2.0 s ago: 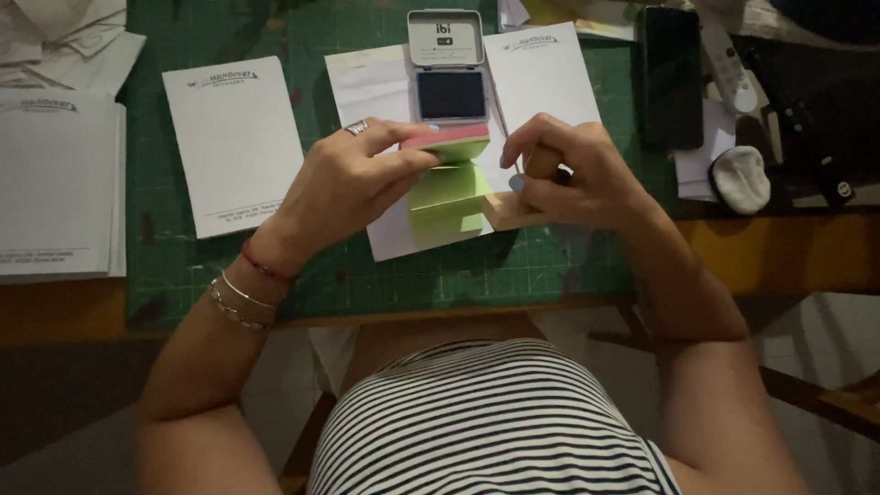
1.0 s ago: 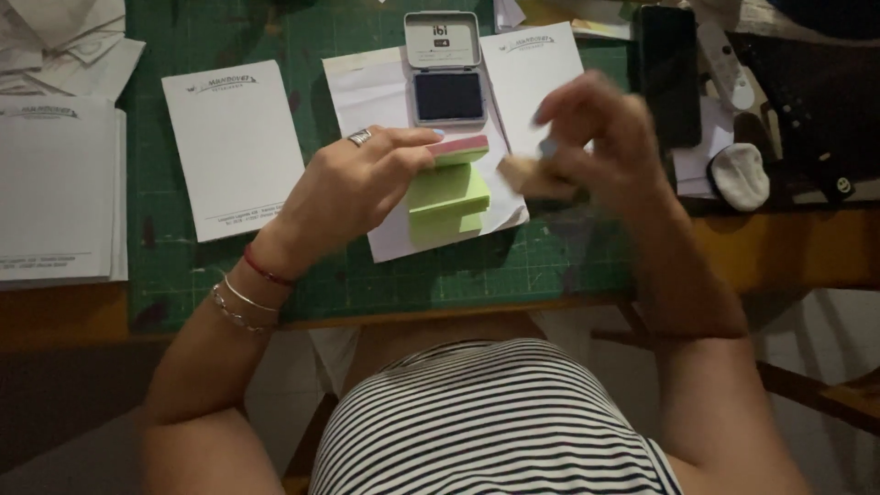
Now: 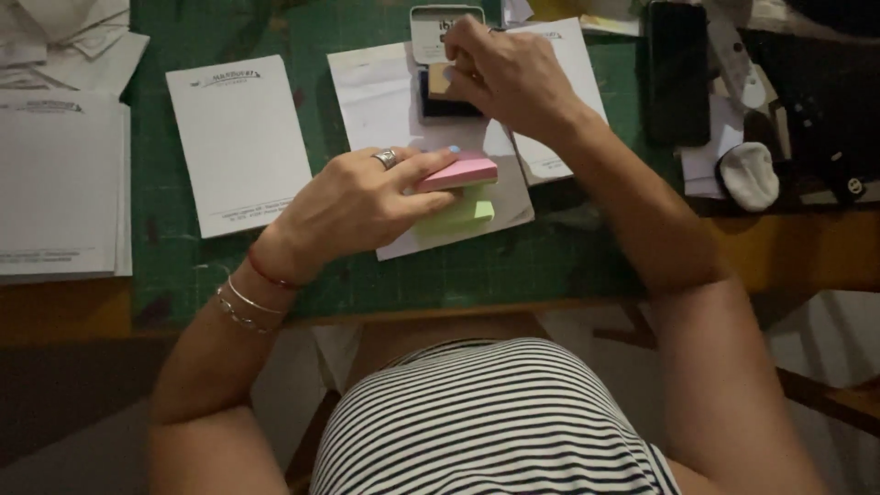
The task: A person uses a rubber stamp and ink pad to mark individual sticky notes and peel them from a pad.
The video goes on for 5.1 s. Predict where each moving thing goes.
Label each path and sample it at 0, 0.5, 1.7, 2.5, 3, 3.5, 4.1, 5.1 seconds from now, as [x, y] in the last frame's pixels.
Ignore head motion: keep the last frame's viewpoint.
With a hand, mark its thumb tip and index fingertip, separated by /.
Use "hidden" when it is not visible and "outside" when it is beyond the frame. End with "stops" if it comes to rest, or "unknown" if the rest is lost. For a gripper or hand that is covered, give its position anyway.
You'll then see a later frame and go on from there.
wooden rubber stamp: [450, 80] [446, 82] [446, 90] [447, 85] [446, 90] [444, 91] [448, 87] [446, 215]
pink and green sticky note pad: [454, 195] [454, 194] [456, 193] [455, 189] [455, 192] [454, 192] [453, 191] [444, 167]
left hand: [430, 189]/[451, 193] [427, 185]/[443, 189] [432, 192]/[441, 192] [423, 181]/[436, 186] [427, 183]/[444, 176] [427, 183]/[457, 159] [441, 192]/[445, 144] [430, 180]/[445, 164]
right hand: [450, 71]/[460, 52] [451, 74]/[461, 54] [449, 79]/[459, 62] [451, 78]/[461, 60] [448, 77]/[460, 61] [450, 79]/[456, 61] [454, 75]/[460, 52] [449, 209]/[462, 194]

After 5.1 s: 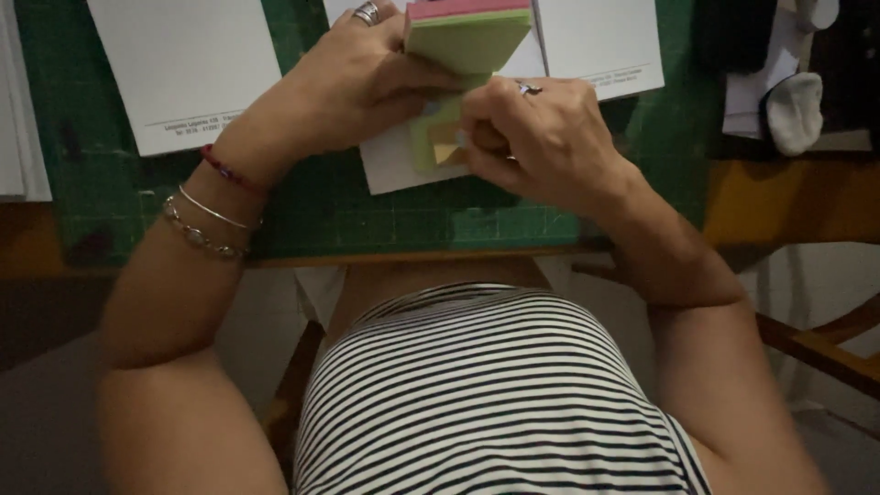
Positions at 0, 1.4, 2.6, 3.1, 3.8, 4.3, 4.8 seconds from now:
wooden rubber stamp: [455, 143] outside hidden outside outside outside outside
pink and green sticky note pad: [454, 80] [464, 91] [467, 95] [472, 84] [477, 95] [466, 110] [466, 108]
left hand: [435, 95]/[455, 76] [435, 98]/[463, 71] [437, 163]/[468, 67] [434, 97]/[471, 60] [440, 74]/[447, 82] [426, 105]/[459, 80] [445, 107]/[469, 51]
right hand: [458, 135]/[478, 117] outside unknown

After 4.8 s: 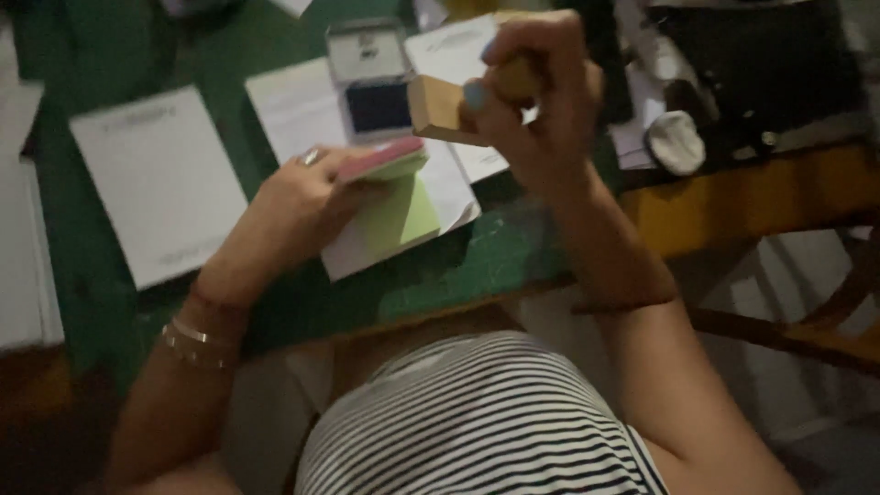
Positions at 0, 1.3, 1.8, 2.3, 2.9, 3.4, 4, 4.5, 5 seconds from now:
wooden rubber stamp: [458, 107] [388, 223] [418, 54] [399, 72] [380, 89] [378, 95] [377, 97] [478, 132] [465, 136]
pink and green sticky note pad: [393, 195] [386, 170] [392, 176] [391, 181] [392, 173] [393, 184] [393, 192] [392, 185] [393, 182]
left hand: [377, 198]/[383, 155] [365, 185]/[383, 166] [370, 185]/[379, 167] [367, 179]/[375, 158] [358, 174]/[376, 163] [354, 179]/[372, 178] [374, 194]/[387, 169] [375, 201]/[386, 164] [378, 234]/[375, 175]
right hand: [474, 87]/[497, 64] [393, 211]/[403, 206] [463, 24]/[482, 48] unknown

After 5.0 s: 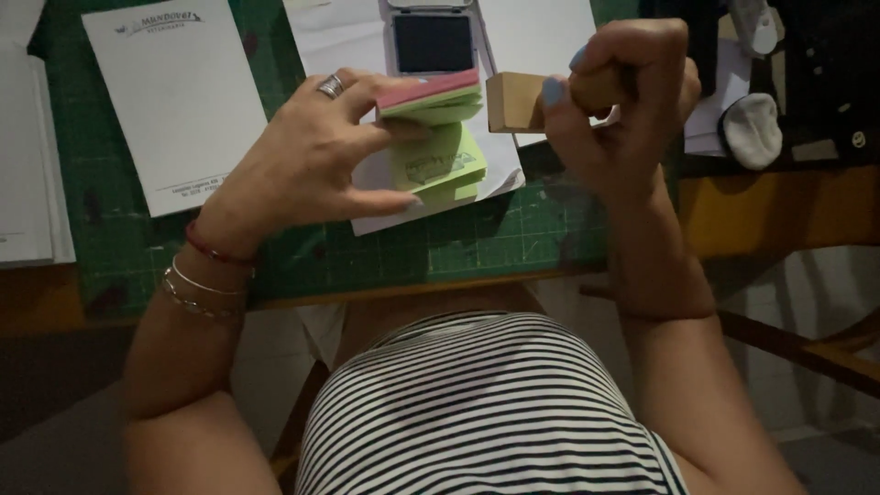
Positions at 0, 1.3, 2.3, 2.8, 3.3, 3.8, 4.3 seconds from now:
wooden rubber stamp: [533, 100] [536, 96] [486, 191] [479, 206] [432, 187] [434, 187] [485, 181]
pink and green sticky note pad: [437, 142] [437, 153] [434, 138] [431, 136] [426, 127] [433, 123] [436, 130]
left hand: [413, 198]/[418, 131] [403, 164]/[421, 133] [406, 126]/[399, 110] [388, 132]/[403, 96] [395, 133]/[401, 87] [398, 132]/[405, 82] [405, 133]/[412, 96]
right hand: [557, 85]/[592, 67] [560, 79]/[597, 66] [485, 163]/[475, 136] [482, 183]/[498, 155] [436, 172]/[454, 159] [441, 171]/[453, 161] [526, 140]/[537, 154]

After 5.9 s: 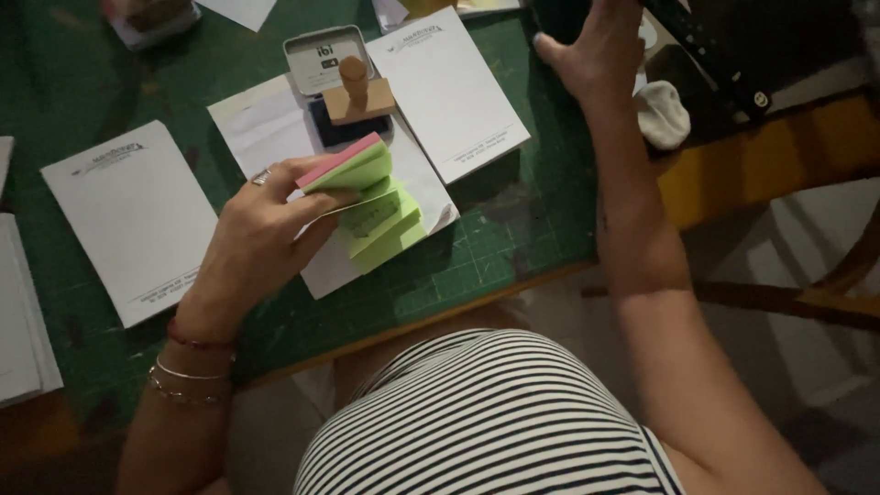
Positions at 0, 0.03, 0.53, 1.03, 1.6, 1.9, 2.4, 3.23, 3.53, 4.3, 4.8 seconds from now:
wooden rubber stamp: [359, 98] [359, 98] [359, 98] [359, 98] [359, 98] [344, 101] [436, 92] [467, 223] stops
black smartphone: [567, 19] [567, 20] [582, 18] [559, 34] [518, 60] stops
left hand: [336, 209]/[350, 196] [336, 210]/[351, 196] [332, 211]/[346, 196] [333, 209]/[349, 191] [324, 197]/[351, 174] [326, 191]/[329, 188] [323, 192]/[331, 200] [357, 240]/[343, 192] stops
right hand: [540, 37]/outside [541, 34]/outside [540, 0]/outside unknown

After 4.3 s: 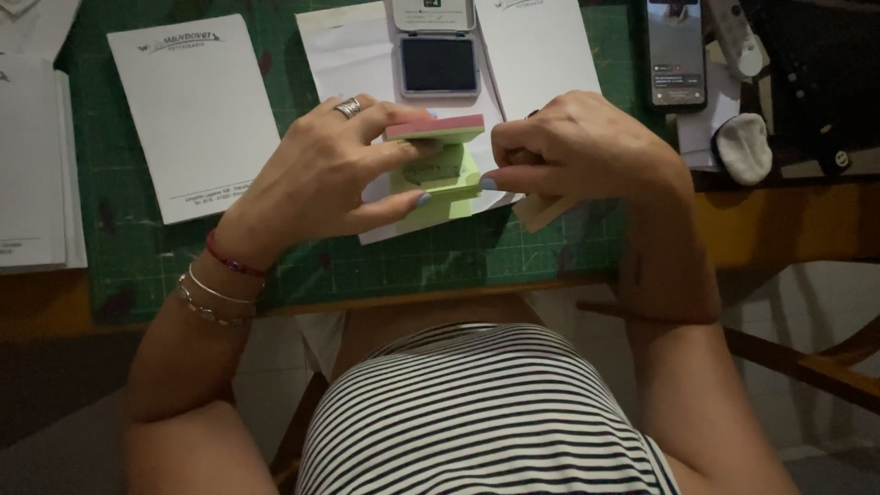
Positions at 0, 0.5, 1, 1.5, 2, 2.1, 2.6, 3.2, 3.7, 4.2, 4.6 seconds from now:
wooden rubber stamp: [542, 208] [540, 209] [535, 207] [528, 199] [528, 203] [529, 204] [509, 66] [427, 58] [541, 48] [418, 194] [415, 189]
pink and green sticky note pad: [437, 166] [437, 167] [436, 168] [435, 171] [437, 166] [437, 164] [439, 175] [441, 170] [434, 159] [428, 138] [426, 131]
left hand: [423, 192]/[425, 148] [421, 195]/[426, 146] [421, 193]/[431, 149] [422, 189]/[426, 150] [409, 145]/[441, 128] [411, 141]/[416, 125] [418, 174]/[449, 148] [426, 178]/[423, 128] [419, 155]/[425, 114] [404, 149]/[436, 130] [404, 149]/[425, 126]
right hand: [494, 180]/[518, 170] [493, 180]/[519, 171] [494, 179]/[514, 167] [483, 160]/[507, 153] [482, 178]/[508, 155] [483, 181]/[510, 163] [508, 35]/[529, 24] [431, 32]/[437, 20] [580, 3]/[602, 38] [423, 176]/[444, 170] [423, 164]/[433, 164]

